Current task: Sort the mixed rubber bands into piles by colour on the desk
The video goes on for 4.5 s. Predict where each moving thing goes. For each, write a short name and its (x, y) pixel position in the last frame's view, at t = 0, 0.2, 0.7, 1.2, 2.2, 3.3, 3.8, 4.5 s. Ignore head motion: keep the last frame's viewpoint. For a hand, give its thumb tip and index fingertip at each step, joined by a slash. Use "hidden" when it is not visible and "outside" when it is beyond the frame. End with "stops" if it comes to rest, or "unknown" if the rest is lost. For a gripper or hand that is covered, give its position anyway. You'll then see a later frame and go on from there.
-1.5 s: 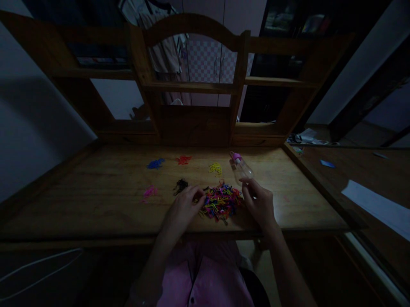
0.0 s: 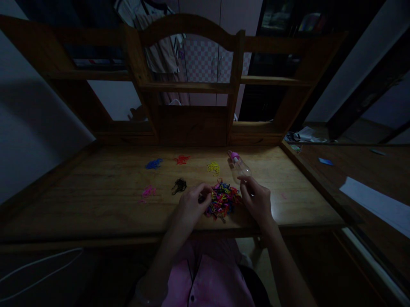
yellow rubber band: hidden (207, 192) (210, 170) (211, 168) hidden hidden hidden hidden
yellow rubber band: hidden hidden hidden hidden hidden hidden (210, 185) (208, 167)
left hand: (209, 195)/(213, 193) (207, 195)/(213, 190) (209, 173)/(212, 171) (208, 173)/(215, 171) (211, 190)/(215, 192) (212, 194)/(213, 194) (210, 187)/(210, 189) (207, 169)/(210, 167)

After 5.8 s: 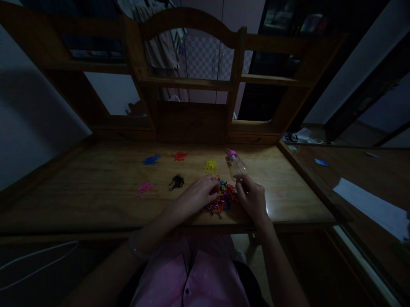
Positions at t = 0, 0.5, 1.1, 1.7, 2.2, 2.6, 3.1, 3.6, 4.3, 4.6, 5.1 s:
yellow rubber band: hidden hidden (216, 185) (219, 182) (219, 180) (208, 162) hidden hidden hidden hidden hidden
pink rubber band: hidden hidden hidden hidden (223, 185) (229, 181) (230, 177) (156, 186) hidden hidden hidden
left hand: (220, 194)/(220, 196) (216, 191)/(219, 193) (217, 188)/(217, 187) (223, 187)/(221, 186) (222, 183)/(220, 183) (208, 165)/(210, 166) (205, 191)/(207, 189) (187, 203)/(193, 197) (189, 198)/(194, 200) stops
right hand: (239, 183)/(235, 179) (239, 183)/(234, 179) (238, 183)/(234, 179) (226, 192)/(222, 183) (229, 188)/(225, 187) (233, 184)/(230, 184) (234, 182)/(232, 181) (160, 187)/(160, 187) (219, 176)/(213, 174) (215, 181)/(209, 184) (217, 179)/(216, 179)

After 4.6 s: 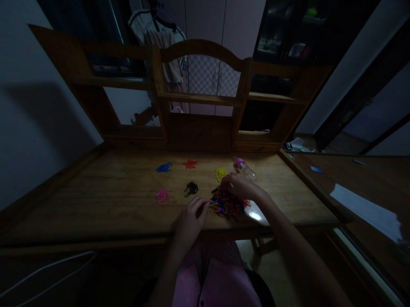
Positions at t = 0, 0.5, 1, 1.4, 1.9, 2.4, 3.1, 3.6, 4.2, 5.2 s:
pink rubber band: hidden hidden hidden hidden hidden hidden hidden (226, 186) (214, 200) (199, 180)
right hand: (228, 187)/(222, 190) (230, 185)/(229, 185) (224, 188)/(221, 188) (228, 185)/(224, 186) (228, 185)/(226, 186) (220, 188)/(225, 189) (228, 185)/(228, 186) (225, 190)/(227, 189) (213, 199)/(215, 199) (198, 183)/(200, 182)

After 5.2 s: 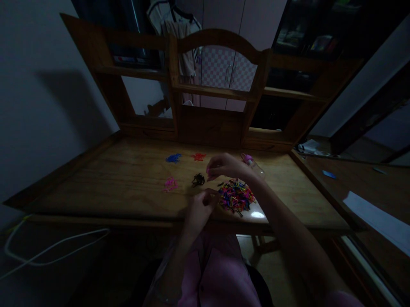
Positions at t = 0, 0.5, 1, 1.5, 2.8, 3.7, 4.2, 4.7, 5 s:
pink rubber band: (208, 171) (167, 181) (167, 182) hidden hidden hidden hidden hidden hidden
left hand: (220, 197)/(220, 197) (222, 206)/(223, 207) (224, 210)/(220, 212) (223, 209)/(223, 209) (221, 203)/(222, 206) stops
right hand: (207, 174)/(209, 174) (173, 183)/(168, 182) (171, 184)/(166, 179) (202, 159)/(203, 163) (242, 191)/(236, 189) (236, 190)/(231, 190) (235, 189)/(232, 189) (233, 190)/(227, 189) (227, 192)/(226, 193)

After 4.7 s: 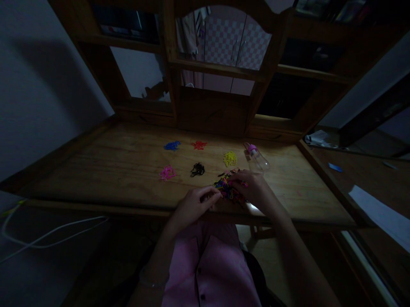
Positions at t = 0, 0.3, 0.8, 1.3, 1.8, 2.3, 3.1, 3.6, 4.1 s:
pink rubber band: (226, 181) (225, 183) (224, 182) (228, 180) (232, 170) (179, 164) hidden hidden hidden
right hand: (234, 182)/(228, 180) (227, 183)/(227, 185) (228, 184)/(228, 185) (232, 180)/(232, 182) (234, 170)/(230, 170) (184, 164)/(180, 163) (180, 156)/(173, 158) (258, 164)/(251, 161) (265, 176)/(260, 171)

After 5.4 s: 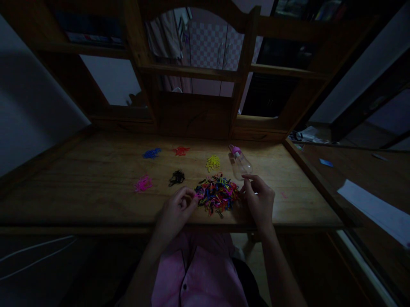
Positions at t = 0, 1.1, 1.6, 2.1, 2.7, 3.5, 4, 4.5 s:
small bunch of pink rubber bands: (196, 197) (194, 193) (195, 193) (195, 194) (198, 194) (194, 196) (190, 197) (184, 196)
left hand: (197, 198)/(196, 200) (192, 193)/(193, 194) (193, 194)/(194, 194) (195, 196)/(195, 193) (195, 196)/(194, 196) (195, 197)/(195, 197) (194, 198)/(191, 199) (182, 195)/(182, 195)
right hand: (248, 181)/(243, 178) (199, 200)/(194, 195) (201, 196)/(197, 191) (199, 194)/(194, 192) (205, 194)/(199, 189) (201, 197)/(193, 196) (200, 202)/(191, 197) (222, 190)/(215, 184)

